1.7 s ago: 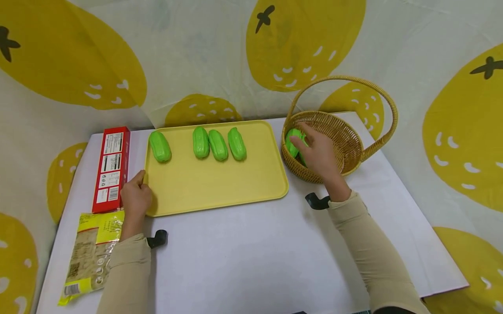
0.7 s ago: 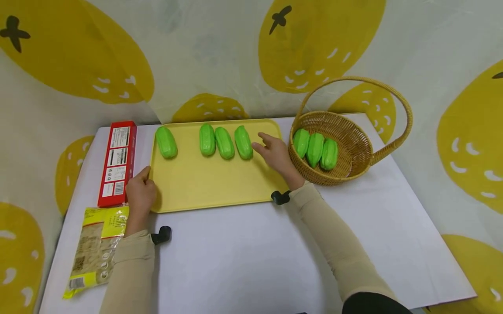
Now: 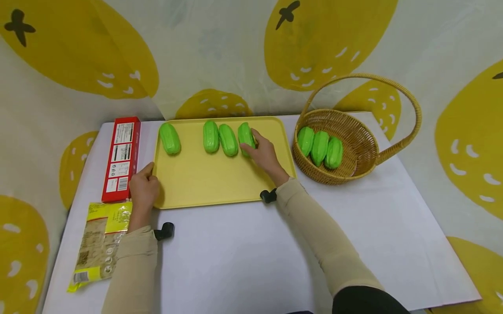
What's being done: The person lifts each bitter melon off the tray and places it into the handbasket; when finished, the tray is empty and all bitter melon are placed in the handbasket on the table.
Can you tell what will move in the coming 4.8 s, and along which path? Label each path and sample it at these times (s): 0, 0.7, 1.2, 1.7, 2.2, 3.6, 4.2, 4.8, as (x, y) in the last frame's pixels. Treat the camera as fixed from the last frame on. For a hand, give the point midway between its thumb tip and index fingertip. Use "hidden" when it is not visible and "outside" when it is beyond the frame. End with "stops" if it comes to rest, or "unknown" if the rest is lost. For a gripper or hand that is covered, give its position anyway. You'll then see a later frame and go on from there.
green bitter melon: (247, 139) (247, 138) (250, 135) (251, 133) (256, 129) (294, 130) (316, 133) (333, 136)
right hand: (251, 135) (252, 136) (256, 134) (258, 133) (262, 131) (302, 133) (324, 135) (341, 136)

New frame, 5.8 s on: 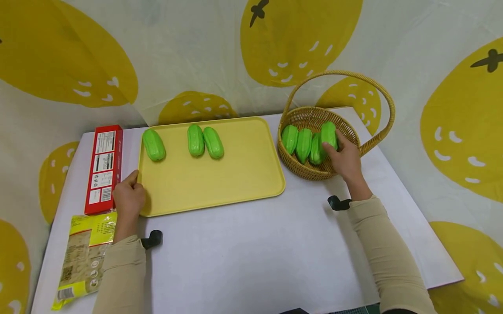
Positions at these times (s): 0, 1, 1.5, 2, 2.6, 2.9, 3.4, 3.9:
green bitter melon: (329, 137) (331, 141) (332, 142) (334, 151) stops
right hand: (337, 135) (339, 139) (340, 141) (339, 136) (320, 133) (307, 132) (280, 133) (258, 135)

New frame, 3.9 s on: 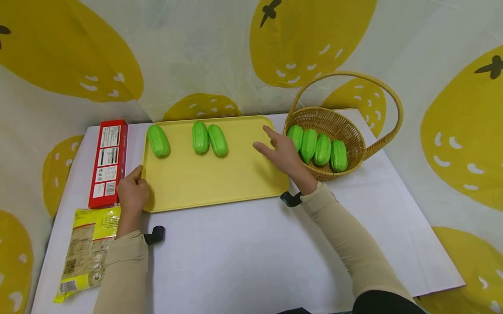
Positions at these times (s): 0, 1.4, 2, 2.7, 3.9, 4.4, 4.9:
green bitter melon: (218, 140) (217, 140) (215, 137) (220, 134) (250, 136) (274, 135) (296, 133)
right hand: (264, 135) (221, 135) (215, 136) (221, 134) (252, 136) (279, 136) (302, 135)

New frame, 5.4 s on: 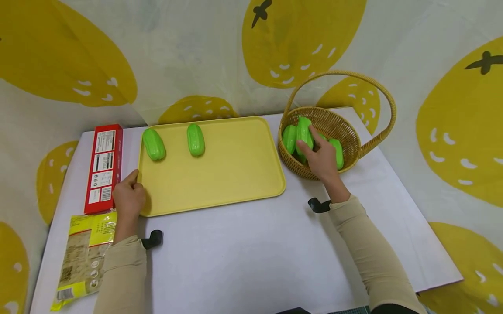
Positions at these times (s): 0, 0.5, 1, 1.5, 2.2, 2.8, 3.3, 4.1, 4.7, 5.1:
green bitter melon: (304, 134) (312, 135) (321, 137) (324, 138) (322, 139) (318, 140) stops
right hand: (310, 132) (318, 130) (328, 132) (331, 132) (329, 134) (326, 133) (308, 128) (251, 133) (222, 136) (213, 136)

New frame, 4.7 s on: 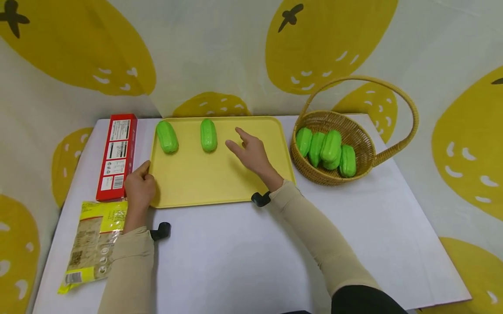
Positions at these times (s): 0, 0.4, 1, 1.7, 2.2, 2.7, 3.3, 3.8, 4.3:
green bitter melon: (208, 135) (208, 135) (208, 134) (208, 133) (211, 133) (214, 132) (237, 130) (257, 130) (285, 134)
right hand: (236, 134) (227, 134) (213, 134) (212, 134) (216, 134) (220, 134) (245, 135) (266, 137) (294, 141)

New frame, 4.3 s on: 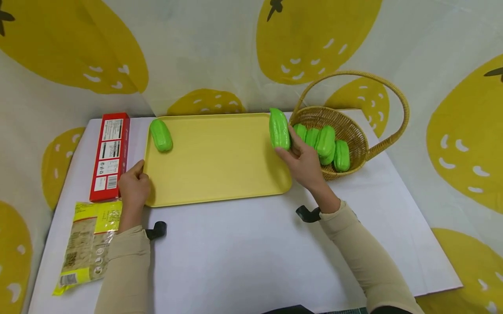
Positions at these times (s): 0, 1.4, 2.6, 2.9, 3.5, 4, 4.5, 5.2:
green bitter melon: (279, 130) (343, 137) (342, 143) (342, 143) (342, 147) stops
right hand: (288, 137) (351, 139) (350, 143) (349, 143) (351, 140) (333, 130) (292, 127) (241, 121)

